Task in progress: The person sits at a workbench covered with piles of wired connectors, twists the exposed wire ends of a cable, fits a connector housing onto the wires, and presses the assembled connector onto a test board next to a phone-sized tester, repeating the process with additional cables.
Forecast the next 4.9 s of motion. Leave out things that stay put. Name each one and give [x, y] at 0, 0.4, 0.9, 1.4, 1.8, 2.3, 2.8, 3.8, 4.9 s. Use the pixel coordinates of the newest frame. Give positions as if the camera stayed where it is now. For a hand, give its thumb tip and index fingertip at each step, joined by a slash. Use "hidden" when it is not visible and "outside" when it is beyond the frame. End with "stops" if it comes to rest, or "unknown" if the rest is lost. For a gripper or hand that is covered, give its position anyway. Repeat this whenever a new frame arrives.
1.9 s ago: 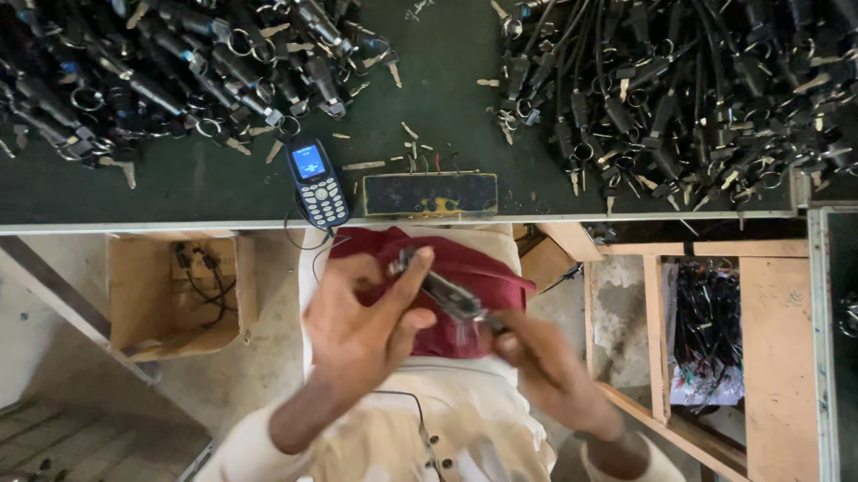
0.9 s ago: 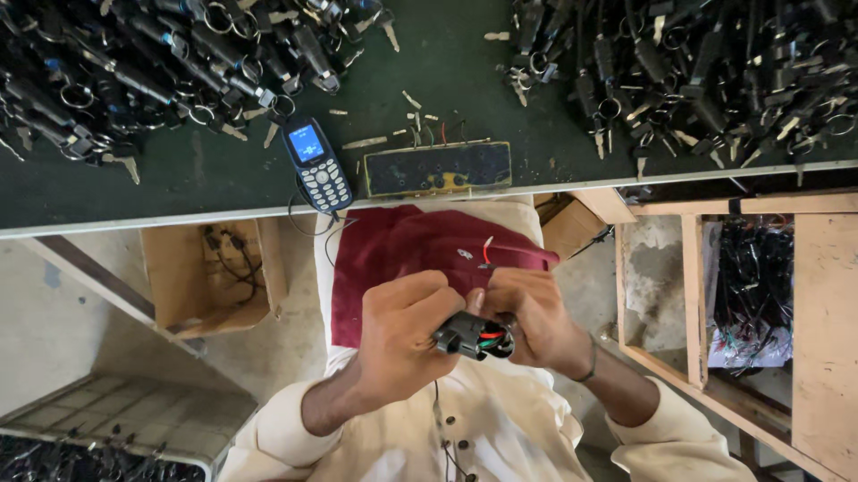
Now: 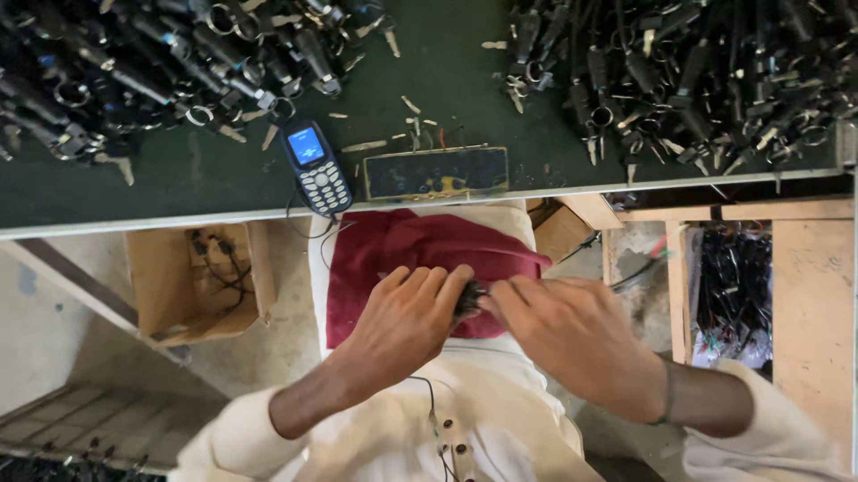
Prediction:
black ignition switch with cable and keys: [475, 297] [488, 289] [501, 264] [489, 283] [470, 279] [468, 282] [458, 293] [423, 379] [444, 401]
left hand: [458, 311]/[469, 272] [463, 304]/[460, 271] [465, 292]/[472, 260] [480, 291]/[488, 278] [478, 282]/[483, 273] [484, 287]/[480, 263] [481, 297]/[485, 292] outside [445, 364]/[442, 353]
right hand: [488, 313]/[512, 306] [534, 302]/[523, 275] [507, 269]/[528, 223] [559, 279]/[541, 262] [524, 242]/[522, 211] [506, 265]/[497, 262] [490, 281]/[491, 278] outside/[604, 479] unknown

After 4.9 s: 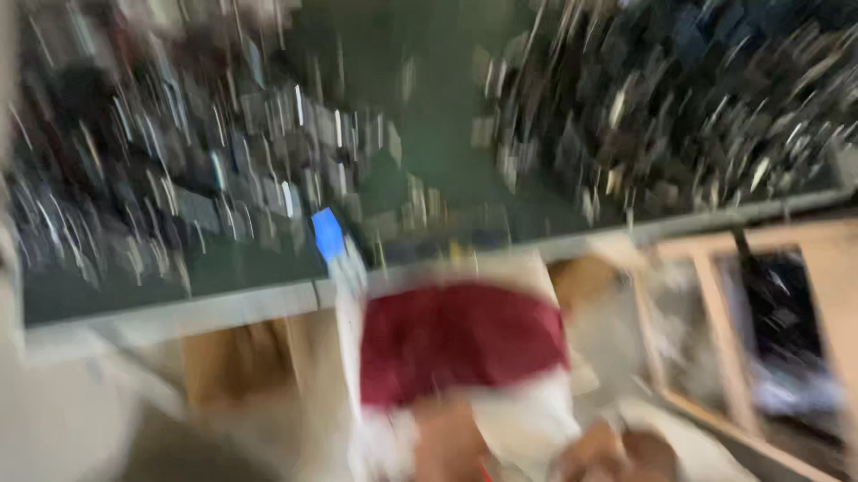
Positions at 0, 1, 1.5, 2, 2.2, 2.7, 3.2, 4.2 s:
black ignition switch with cable and keys: [480, 466] [290, 441] [250, 362] [257, 350] [260, 336] hidden hidden hidden
left hand: [476, 426]/[473, 415] [190, 462]/[212, 432] [263, 359]/[258, 357] [243, 341]/[260, 339] [248, 323]/[262, 320] [320, 283]/[306, 261] [421, 375]/[428, 358] [430, 291]/[430, 262]

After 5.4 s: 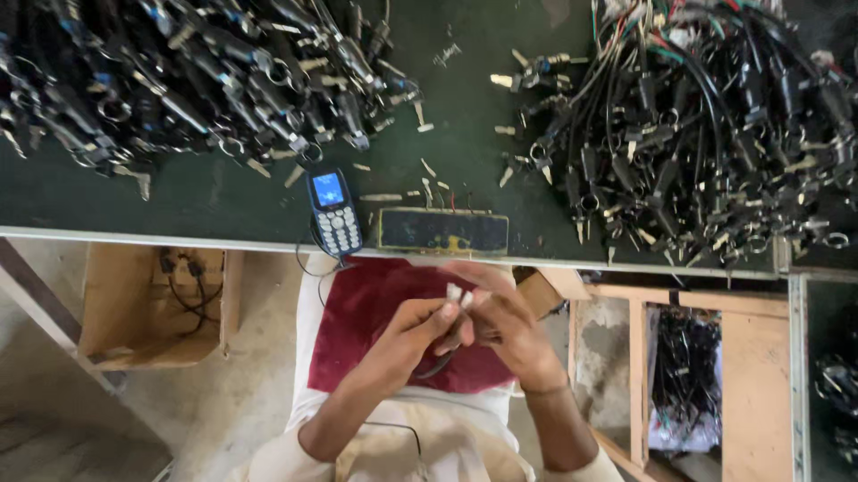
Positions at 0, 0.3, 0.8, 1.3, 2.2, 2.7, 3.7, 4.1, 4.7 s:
black ignition switch with cable and keys: [442, 341] [450, 324] [446, 344] [438, 349] [435, 336] [428, 335] [430, 342] stops
left hand: [452, 303]/[466, 331] [461, 321]/[460, 327] [456, 314]/[467, 324] [452, 320]/[461, 324] [443, 324]/[449, 322] [448, 323]/[448, 322] [446, 273]/[441, 276] [444, 266]/[441, 267] [441, 265]/[441, 268]
right hand: [482, 300]/[468, 289] [471, 299]/[463, 297] [476, 292]/[461, 288] [481, 298]/[453, 301] [457, 314]/[444, 306] [462, 310]/[450, 312] [466, 287]/[464, 308] [459, 280]/[454, 301] [455, 272]/[449, 292]

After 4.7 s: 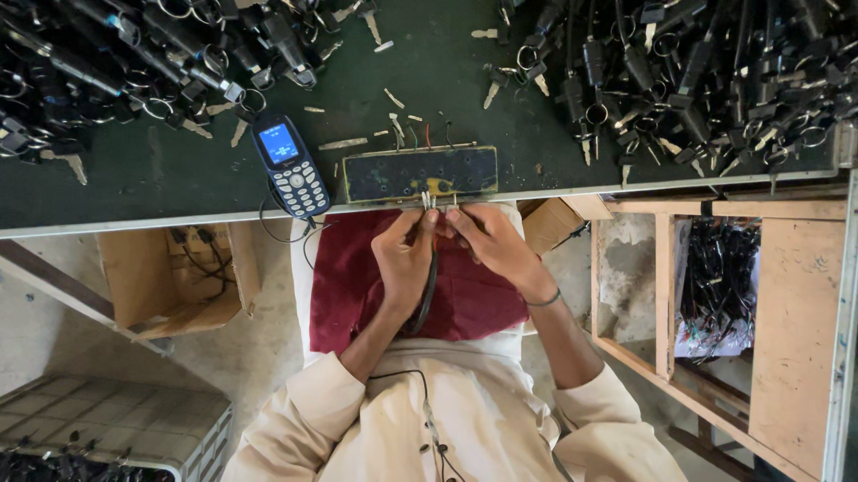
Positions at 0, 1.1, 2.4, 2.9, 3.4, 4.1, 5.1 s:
black ignition switch with cable and keys: [428, 288] [431, 284] [433, 286] [430, 286] [425, 285] [429, 274] [388, 261]
left hand: [436, 209]/[437, 212] [437, 205]/[435, 204] [425, 222]/[419, 226] [418, 217]/[412, 216] [404, 219]/[402, 217] [416, 196]/[421, 208] [455, 326]/[463, 284]
right hand: [454, 213]/[450, 234] [453, 216]/[449, 228] [440, 207]/[436, 218] [437, 210]/[433, 215] [436, 206]/[433, 209] [417, 272]/[393, 264] [463, 298]/[457, 294]

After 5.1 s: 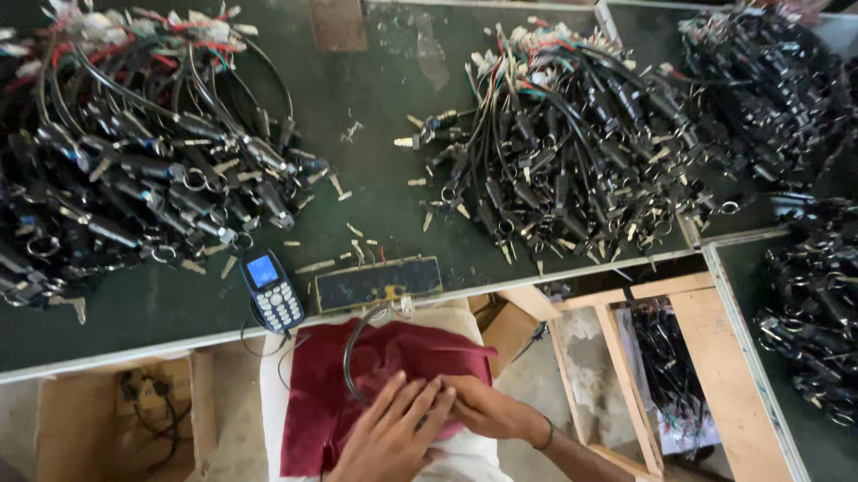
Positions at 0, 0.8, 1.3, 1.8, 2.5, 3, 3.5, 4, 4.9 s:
black ignition switch with cable and keys: [359, 375] [367, 361] [390, 351] [383, 354] [398, 359] [301, 186] hidden hidden hidden
black ignition switch with cable and keys: hidden hidden hidden hidden hidden hidden [501, 172] [535, 154] [398, 377]
left hand: [431, 432]/[432, 383] [428, 402]/[427, 376] [430, 379]/[422, 351] [422, 380]/[407, 342] [438, 407]/[445, 344] [312, 223]/[327, 194] [358, 390]/[368, 368] [340, 417]/[344, 406] [398, 326]/[419, 335]
right hand: [437, 405]/[431, 403] [457, 395]/[458, 381] [495, 339]/[474, 317] [453, 339]/[438, 325] [459, 360]/[433, 335] [561, 282]/[548, 266] [492, 162]/[499, 165] [538, 117]/[526, 130] [433, 310]/[424, 313]

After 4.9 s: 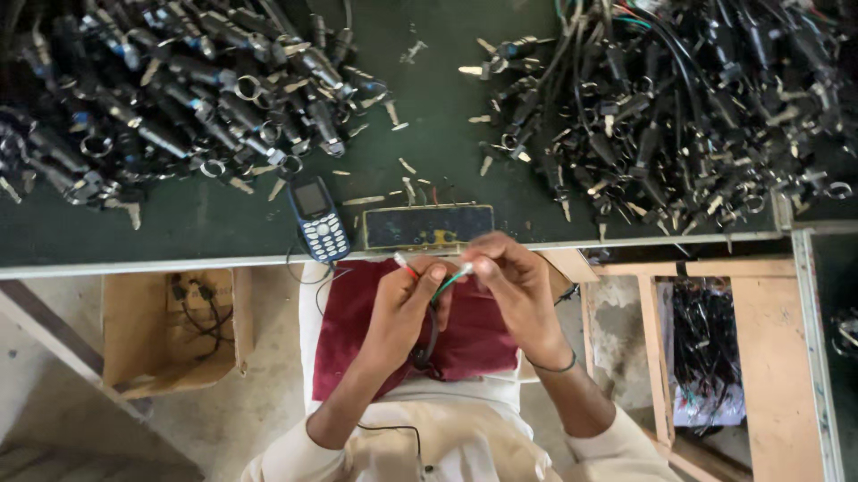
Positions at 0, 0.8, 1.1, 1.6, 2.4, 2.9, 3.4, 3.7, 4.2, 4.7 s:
black ignition switch with cable and keys: [432, 321] [445, 332] [447, 345] [448, 326] [443, 320] [440, 322] [434, 329] [436, 328] [448, 307] [438, 306]
left hand: [437, 272]/[457, 283] [434, 285]/[462, 283] [401, 312]/[459, 291] [450, 307]/[462, 300] [454, 311]/[454, 314] [449, 321]/[455, 320] [450, 323]/[452, 323] [445, 321]/[447, 325] [449, 273]/[455, 288] [443, 270]/[447, 286]
right hand: [476, 261]/[466, 262] [517, 243]/[501, 258] [541, 274]/[522, 284] [508, 290]/[498, 280] [464, 295]/[458, 300] [457, 305]/[455, 310] [453, 301]/[449, 306] [453, 306]/[450, 306] [502, 274]/[483, 270] [494, 278]/[478, 286]

